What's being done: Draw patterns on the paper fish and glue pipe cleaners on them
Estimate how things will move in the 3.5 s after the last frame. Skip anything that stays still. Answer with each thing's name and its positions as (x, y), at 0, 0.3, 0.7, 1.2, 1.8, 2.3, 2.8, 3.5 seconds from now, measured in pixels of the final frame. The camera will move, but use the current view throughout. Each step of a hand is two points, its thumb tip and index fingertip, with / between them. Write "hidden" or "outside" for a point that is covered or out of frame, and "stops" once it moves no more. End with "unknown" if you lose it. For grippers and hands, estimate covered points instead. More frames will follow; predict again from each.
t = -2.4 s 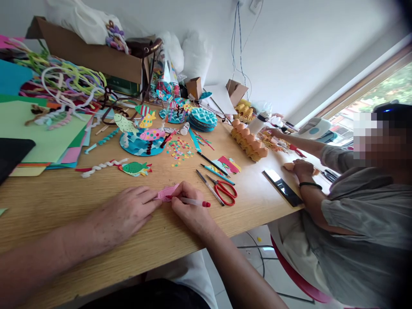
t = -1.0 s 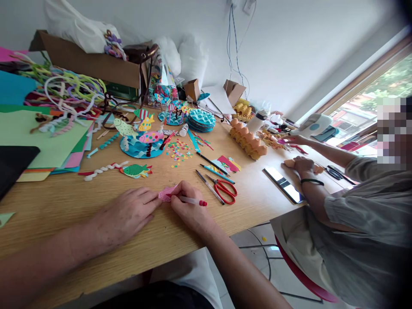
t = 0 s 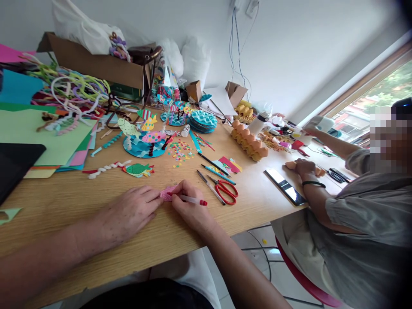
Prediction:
red pen with translucent barrel: (188, 198) (188, 198) (190, 198) (187, 198) (192, 197) (218, 221) (197, 248) (197, 249)
left hand: (150, 206)/(163, 204) (149, 207)/(163, 203) (149, 206)/(164, 203) (150, 207)/(163, 203) (150, 206)/(165, 203) (151, 203)/(163, 205) (154, 193)/(154, 203) (155, 197)/(160, 199)
right hand: (173, 196)/(175, 197) (174, 196)/(175, 197) (175, 195)/(176, 195) (172, 195)/(175, 195) (176, 195)/(177, 194) (198, 204)/(200, 207) (189, 223)/(182, 228) (188, 226)/(181, 231)

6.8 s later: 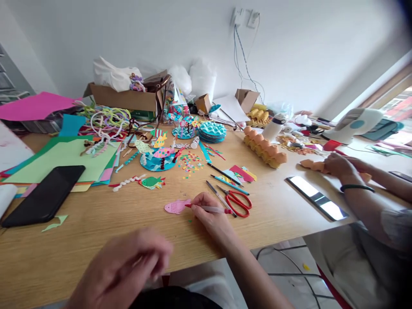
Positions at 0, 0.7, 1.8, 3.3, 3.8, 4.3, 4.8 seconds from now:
red pen with translucent barrel: (209, 209) (202, 205) (198, 208) (198, 208) (198, 210) stops
left hand: (156, 238)/(165, 252) (162, 210)/(184, 211) (158, 215)/(180, 214) (157, 216)/(179, 215) (157, 215)/(180, 214) (162, 215)/(182, 215) (161, 215)/(181, 214)
right hand: (193, 208)/(194, 209) (187, 206)/(188, 205) (184, 209)/(184, 208) (184, 207)/(185, 208) stops

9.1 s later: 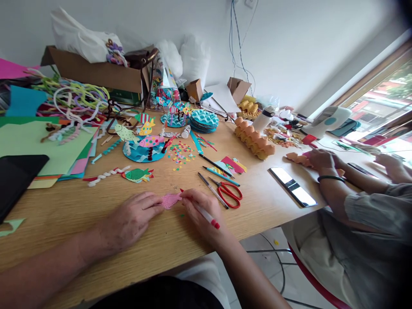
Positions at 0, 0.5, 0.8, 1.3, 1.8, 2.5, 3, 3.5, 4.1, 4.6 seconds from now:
red pen with translucent barrel: (201, 210) (199, 200) (195, 202) (193, 206) (192, 207) (193, 209) (193, 202) (193, 206) stops
right hand: (184, 199)/(179, 202) (182, 201)/(180, 200) (179, 203)/(178, 202) stops

